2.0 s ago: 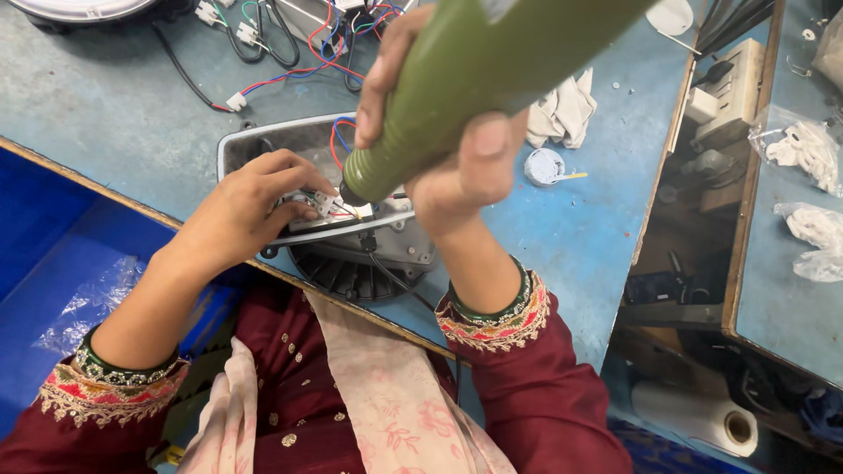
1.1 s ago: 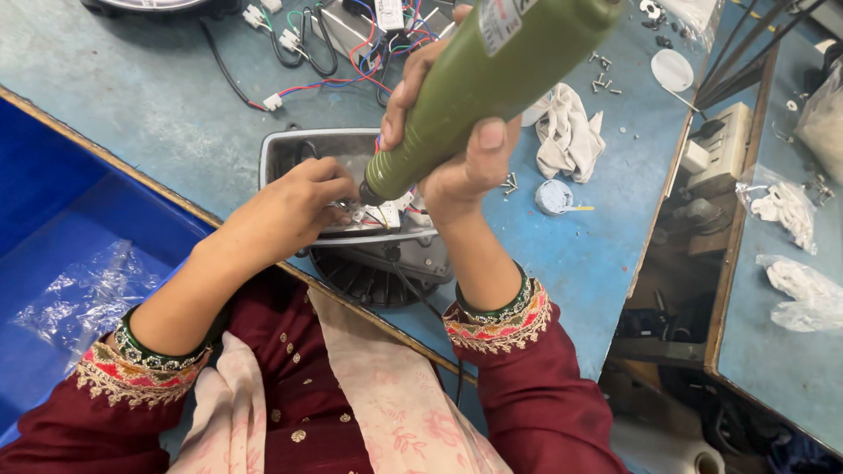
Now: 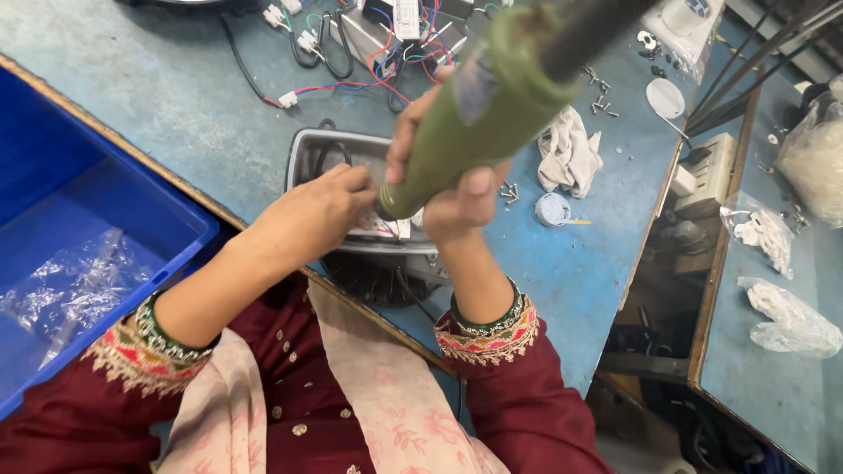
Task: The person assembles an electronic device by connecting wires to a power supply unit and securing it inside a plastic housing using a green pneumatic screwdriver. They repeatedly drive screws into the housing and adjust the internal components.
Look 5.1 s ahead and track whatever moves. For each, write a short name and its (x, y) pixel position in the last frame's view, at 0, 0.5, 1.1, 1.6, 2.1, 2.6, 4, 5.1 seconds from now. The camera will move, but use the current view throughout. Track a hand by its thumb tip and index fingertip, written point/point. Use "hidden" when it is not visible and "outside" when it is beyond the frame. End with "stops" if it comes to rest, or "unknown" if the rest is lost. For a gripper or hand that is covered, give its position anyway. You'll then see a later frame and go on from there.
green electric screwdriver: (481, 112) (633, 110) (747, 286) (747, 286) (747, 286) (607, 118) (509, 92) (770, 306)
grey housing cover: (358, 171) (372, 183) (369, 178) (369, 178) (372, 181) (369, 184) stops
power supply unit with white label and wires: (386, 228) (385, 218) (374, 215) (370, 220) (389, 215) (384, 217) (385, 217) (365, 217)
right hand: (484, 173)/(447, 77) (615, 188)/(652, 107) (382, 231)/(390, 223) (384, 230)/(389, 228) (393, 241)/(397, 230) (655, 134)/(613, 86) (564, 147)/(477, 65) (381, 224)/(389, 219)

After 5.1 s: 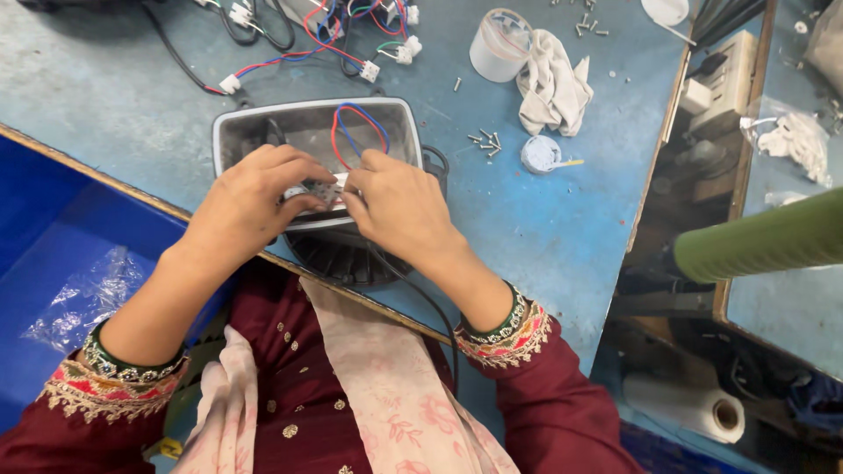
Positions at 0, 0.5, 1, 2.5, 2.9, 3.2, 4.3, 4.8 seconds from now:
green electric screwdriver: (764, 240) (764, 240) (764, 240) (739, 228) (639, 70) (396, 105) (353, 89) (332, 101)
grey housing cover: (316, 155) (315, 153) (315, 152) (322, 166) (323, 165) (287, 165) (372, 156) (366, 155)
left hand: (321, 204)/(324, 178) (316, 201)/(321, 178) (318, 200)/(316, 188) (351, 262)/(346, 198) (328, 247)/(347, 200) (309, 237)/(340, 204) (287, 236)/(301, 220) (282, 238)/(292, 223)
right hand: (346, 197)/(355, 191) (346, 194)/(350, 183) (347, 196)/(350, 187) (791, 300)/(808, 235) (684, 138)/(584, 57) (454, 87)/(365, 62) (347, 140)/(303, 60) (329, 134)/(291, 52)

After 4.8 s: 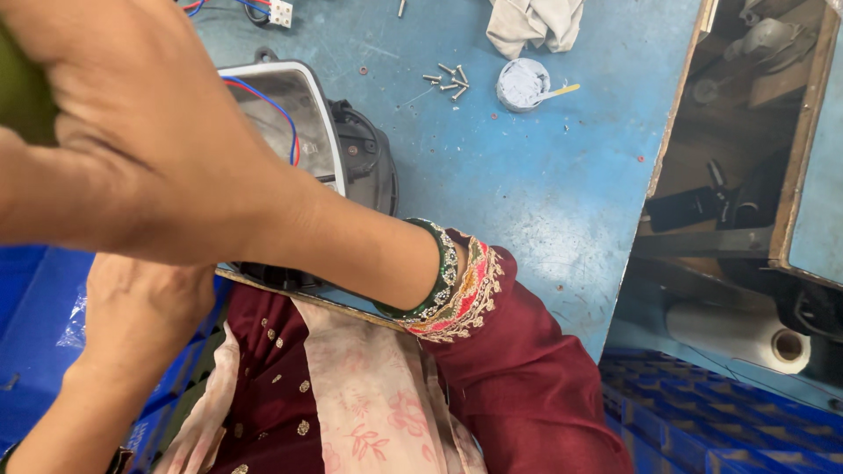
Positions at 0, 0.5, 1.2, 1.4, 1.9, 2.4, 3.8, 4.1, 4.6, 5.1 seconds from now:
green electric screwdriver: (21, 86) (13, 91) (13, 90) (18, 83) (21, 50) (1, 84) outside outside (624, 75) hidden
grey housing cover: (292, 125) (278, 119) (283, 120) (283, 120) (287, 123) (282, 129) (234, 137) (215, 150) (245, 136) (230, 137)
power supply unit with white label and wires: hidden hidden hidden hidden hidden hidden hidden (217, 199) (217, 199) (238, 193)
left hand: (206, 247)/(215, 227) (202, 249)/(208, 229) (205, 246)/(206, 220) (207, 246)/(211, 222) (203, 254)/(225, 236) (207, 252)/(220, 236) (223, 238)/(245, 211) (221, 238)/(225, 174) (225, 196)/(234, 151) (274, 187)/(286, 171)
right hand: outside outside outside outside outside outside (88, 198)/(52, 46) outside (696, 140)/(586, 14) (820, 206)/outside

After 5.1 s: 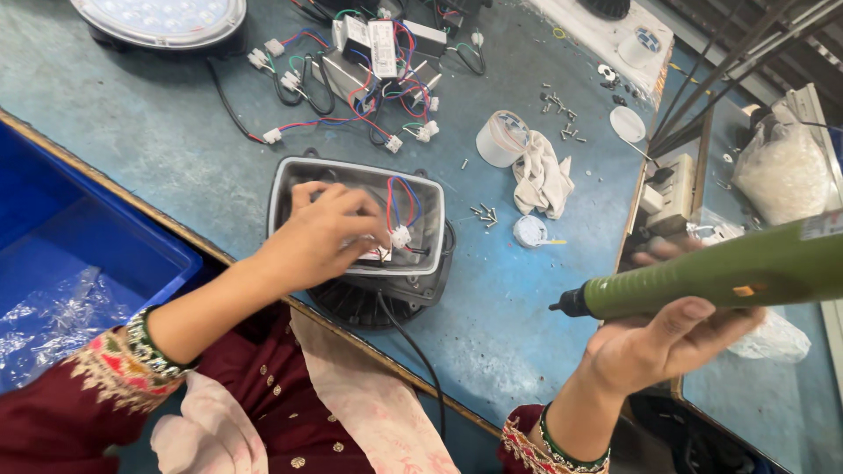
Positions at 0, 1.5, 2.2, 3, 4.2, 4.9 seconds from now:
green electric screwdriver: (718, 276) (725, 237) stops
grey housing cover: (362, 213) (336, 227) (329, 218) (318, 203) (273, 197) (267, 186)
power supply unit with white label and wires: (375, 250) (321, 254) (363, 245) (372, 238) (406, 241) (401, 242)
left hand: (375, 253)/(388, 245) (266, 190)/(272, 181) (258, 172)/(268, 163) (243, 174)/(234, 148) (186, 196)/(176, 177) (178, 166)/(176, 159)
right hand: (704, 312)/(732, 272) (341, 272)/(333, 247) (367, 270)/(343, 227) (406, 288)/(401, 246) (414, 268)/(413, 233) (411, 283)/(422, 224)

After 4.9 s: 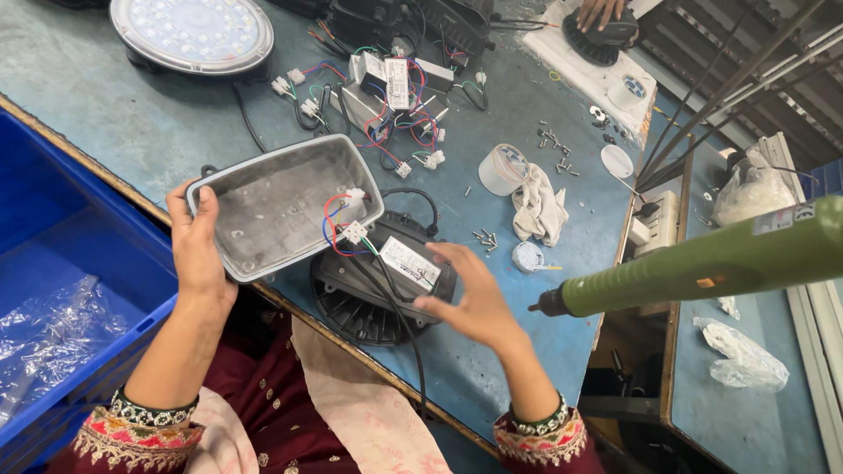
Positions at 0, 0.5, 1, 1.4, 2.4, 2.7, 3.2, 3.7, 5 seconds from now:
grey housing cover: (286, 207) (284, 204) (268, 194) stops
power supply unit with white label and wires: (410, 265) (421, 273) (353, 240) (420, 225) (398, 246) (394, 247) (394, 252) (397, 258) (401, 251)
left hand: (204, 185)/(202, 178) (243, 203)/(197, 169) (326, 280)/(360, 225) (418, 225)/(438, 210) (336, 260)/(345, 227) (304, 286)/(326, 250) (349, 274)/(353, 262) (295, 278)/(297, 239) (310, 246)/(309, 210)
right hand: (418, 305)/(431, 249) (443, 250)/(410, 254) (385, 240)/(345, 234) (455, 285)/(392, 292) (412, 266)/(432, 239) (380, 242)/(396, 209) (384, 264)/(396, 228) (406, 258)/(411, 227) (392, 265)/(401, 227)

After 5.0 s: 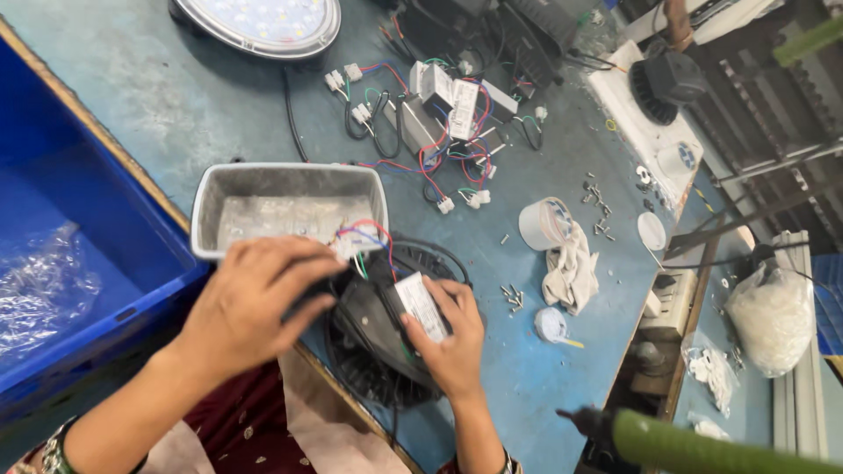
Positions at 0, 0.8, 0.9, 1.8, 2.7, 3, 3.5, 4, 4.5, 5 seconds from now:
grey housing cover: (290, 211) (290, 211) (290, 211) (290, 211) (285, 245) (286, 243) (278, 227) (271, 226) stops
left hand: (327, 301)/(336, 263) (378, 293)/(400, 242) (380, 291)/(398, 249) (247, 202)/(232, 143) (239, 210)/(235, 192) (238, 217)/(233, 196) (260, 200)/(258, 178) (390, 342)/(396, 314) (370, 343)/(356, 336) (370, 306)/(396, 260)
right hand: (406, 319)/(426, 280) (408, 336)/(428, 296) (409, 337)/(429, 293) (405, 333)/(433, 288) (422, 348)/(447, 314) (423, 331)/(442, 295) (421, 344)/(446, 301) (459, 330)/(459, 296) (414, 336)/(434, 299) (696, 446)/(781, 444)

